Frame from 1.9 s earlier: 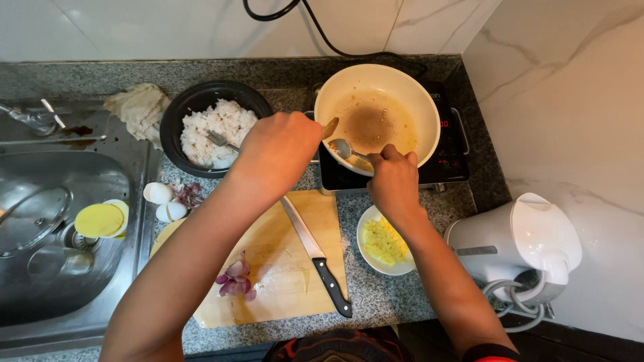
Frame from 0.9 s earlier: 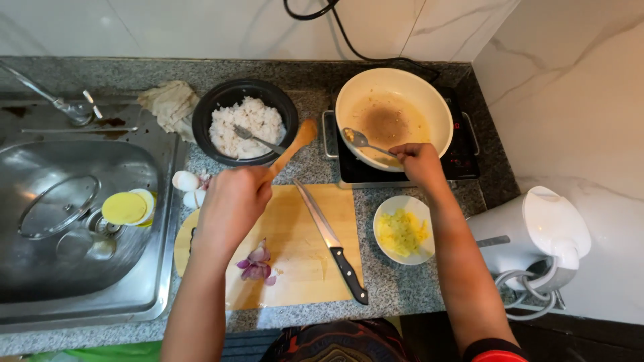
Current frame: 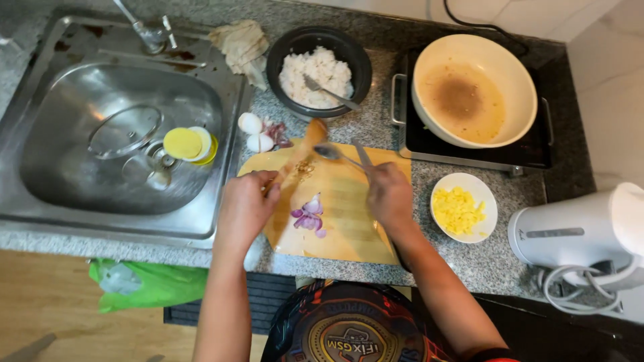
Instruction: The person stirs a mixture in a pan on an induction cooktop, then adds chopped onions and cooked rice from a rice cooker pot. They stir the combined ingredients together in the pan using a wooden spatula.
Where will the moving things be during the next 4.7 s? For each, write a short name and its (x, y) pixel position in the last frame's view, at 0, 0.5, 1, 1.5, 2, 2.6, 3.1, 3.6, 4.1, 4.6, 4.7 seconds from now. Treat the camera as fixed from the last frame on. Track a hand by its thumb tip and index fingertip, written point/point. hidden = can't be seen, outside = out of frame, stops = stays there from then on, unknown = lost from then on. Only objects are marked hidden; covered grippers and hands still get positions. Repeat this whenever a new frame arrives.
wooden spatula: (297, 156) (384, 150) (399, 144) (400, 143) (421, 153) (423, 151) (435, 166) (382, 171) (269, 200) (249, 228) (250, 229)
metal spoon: (345, 159) (437, 160) (447, 158) (501, 145) (488, 143) (490, 137) (501, 148) (476, 148) (357, 204) (355, 233) (347, 234)
left hand: (274, 189)/(276, 179) (361, 173)/(359, 165) (378, 168)/(376, 160) (380, 168)/(376, 160) (400, 179)/(396, 170) (403, 180)/(398, 171) (413, 195)/(409, 189) (364, 213)/(360, 199) (253, 248)/(247, 235) (219, 267)/(221, 255) (218, 269)/(220, 257)
right hand: (373, 178)/(364, 175) (455, 185)/(454, 177) (466, 179)/(462, 171) (525, 174)/(520, 164) (515, 160)/(507, 152) (514, 160)/(506, 148) (508, 185)/(509, 163) (487, 183)/(487, 164) (382, 236)/(375, 213) (352, 264)/(362, 249) (344, 267)/(352, 248)

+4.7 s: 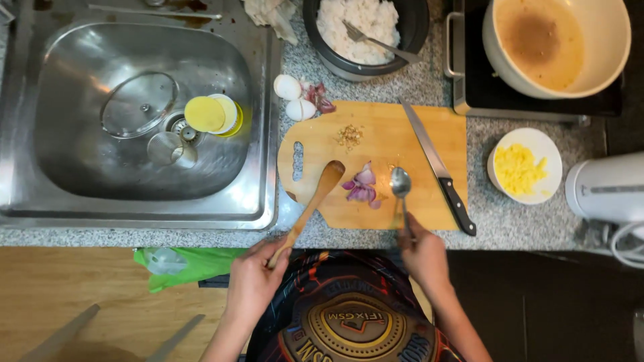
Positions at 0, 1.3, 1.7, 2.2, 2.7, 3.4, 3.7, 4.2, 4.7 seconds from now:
wooden spatula: (310, 208) (335, 185) (335, 181) (322, 189) (315, 199) (324, 202) (319, 195) (411, 140) (420, 135)
metal spoon: (402, 201) (497, 127) (599, 73) (517, 117) (388, 180) (374, 192) (375, 189) (521, 132) (595, 82)
chopped red onion pieces: (362, 186) (362, 186) (362, 186) (362, 186) (362, 186) (355, 186) (355, 186) (506, 113) (565, 86)
left hand: (285, 253)/(284, 240) (312, 234)/(304, 218) (317, 232)/(307, 219) (302, 235)/(296, 221) (289, 239)/(286, 227) (288, 241)/(289, 230) (287, 238)/(287, 223) (371, 191)/(373, 175) (388, 181)/(389, 165)
right hand: (404, 235)/(408, 215) (507, 170)/(501, 149) (602, 104)/(604, 90) (544, 156)/(535, 136) (415, 206)/(405, 186) (396, 196)/(394, 191) (399, 192)/(393, 188) (548, 155)/(543, 147) (600, 109)/(599, 101)

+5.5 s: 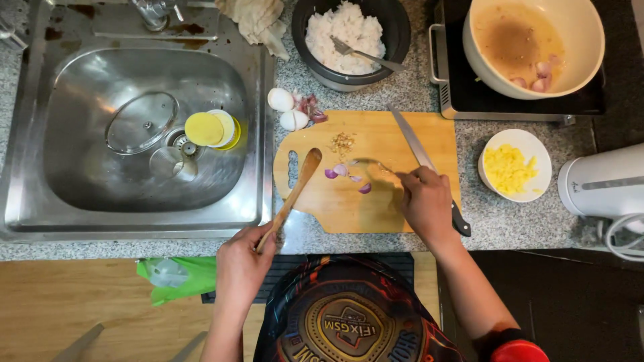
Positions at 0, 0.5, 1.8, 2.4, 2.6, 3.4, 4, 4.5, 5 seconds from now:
wooden spatula: (292, 197) (288, 208) (304, 216) (288, 213) (297, 214) (291, 191) (280, 199) (284, 220) (255, 219)
metal spoon: (380, 166) (378, 184) (363, 207) (349, 200) (340, 198) (496, 109) (499, 109) (354, 205) (352, 208)
left hand: (271, 239)/(269, 225) (265, 247)/(262, 234) (278, 262)/(281, 245) (266, 260)/(267, 245) (275, 263)/(275, 250) (268, 242)/(263, 228) (263, 247)/(258, 235) (258, 266)/(258, 251) (227, 263)/(227, 246)
right hand: (408, 185)/(398, 174) (404, 202)/(394, 192) (367, 234)/(364, 212) (357, 225)/(354, 207) (349, 224)/(341, 202) (512, 136)/(504, 126) (517, 138)/(512, 123) (375, 207)/(370, 202) (373, 210)/(370, 206)

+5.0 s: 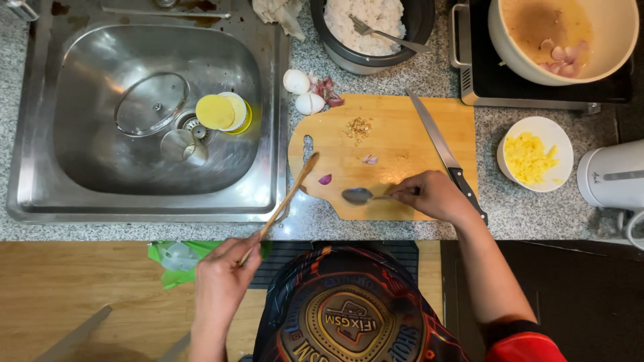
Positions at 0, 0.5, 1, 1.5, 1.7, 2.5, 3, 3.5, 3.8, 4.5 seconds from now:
wooden spatula: (283, 205) (289, 216) (299, 190) (331, 192) (332, 191) (319, 184) (313, 192) (303, 197) (307, 197) (301, 193)
metal spoon: (377, 196) (354, 181) (403, 182) (393, 162) (395, 164) (394, 164) (377, 155) (390, 154) (381, 155) (374, 169)
left hand: (256, 249)/(255, 233) (258, 257)/(259, 243) (274, 226)/(278, 221) (306, 226)/(311, 220) (306, 228)/(311, 222) (295, 224)/(300, 217) (292, 228)/(296, 221) (278, 237)/(276, 223) (280, 240)/(279, 226) (275, 237)/(274, 224)
right hand: (400, 199)/(396, 194) (373, 180)/(368, 177) (430, 182)/(424, 177) (417, 159)/(413, 155) (418, 165)/(415, 160) (417, 167)/(415, 162) (396, 155)/(394, 153) (420, 159)/(414, 153) (398, 156)/(397, 155) (393, 172)/(393, 169)

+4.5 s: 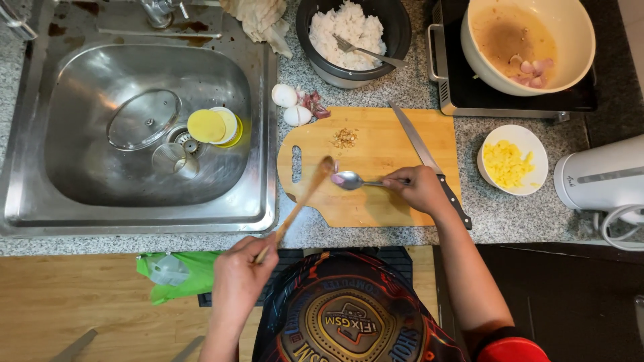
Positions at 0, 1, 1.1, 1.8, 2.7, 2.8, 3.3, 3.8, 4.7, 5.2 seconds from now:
wooden spatula: (298, 206) (290, 208) (292, 209) (300, 203) (303, 197) (303, 199) (303, 193) (299, 175) (531, 65) (581, 72)
metal spoon: (367, 182) (376, 182) (378, 184) (377, 183) (532, 69) (556, 65) (535, 79) (418, 153) (382, 198) (382, 198)
left hand: (272, 250)/(271, 237) (267, 250)/(265, 238) (269, 252)/(267, 238) (276, 241)/(274, 227) (277, 244)/(274, 230) (278, 245)/(276, 230) (279, 239)/(276, 224) (279, 225)/(275, 208) (415, 216)/(425, 189) (360, 222)/(370, 211)
right hand: (385, 184)/(386, 181) (397, 185)/(398, 182) (396, 188)/(396, 183) (395, 186)/(397, 183) (547, 99)/(546, 90) (555, 97)/(559, 80) (538, 115)/(539, 92) (439, 176)/(434, 169) (558, 143)/(537, 138) (617, 72)/outside

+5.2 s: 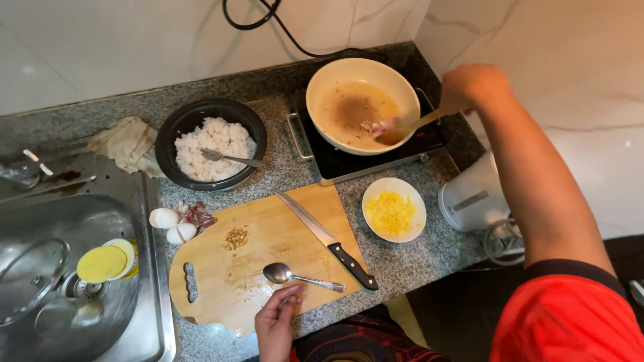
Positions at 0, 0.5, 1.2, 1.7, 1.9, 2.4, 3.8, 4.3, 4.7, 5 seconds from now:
wooden spatula: (423, 121) (412, 100) (358, 98) (373, 110) (378, 139) (355, 101) (368, 126) (363, 120) (398, 130) (417, 135)
chopped red onion pieces: (379, 128) (379, 96) (340, 111) (354, 106) (356, 106) (340, 107) (348, 105) (351, 101) (353, 104) (355, 106)
left hand: (293, 304)/(300, 289) (247, 318)/(250, 307) (240, 323)/(243, 310) (239, 322)/(245, 309) (241, 317)/(246, 306) (242, 316)/(247, 306) (244, 315)/(250, 305) (245, 313)/(250, 303) (238, 321)/(244, 309) (242, 316)/(247, 305)
right hand: (446, 115)/(468, 113) (429, 92)/(439, 95) (393, 109)/(386, 103) (413, 129)/(398, 114) (410, 141)/(398, 139) (379, 113)/(379, 107) (402, 135)/(393, 132) (386, 133)/(377, 126) (423, 140)/(408, 132) (449, 131)/(460, 131)

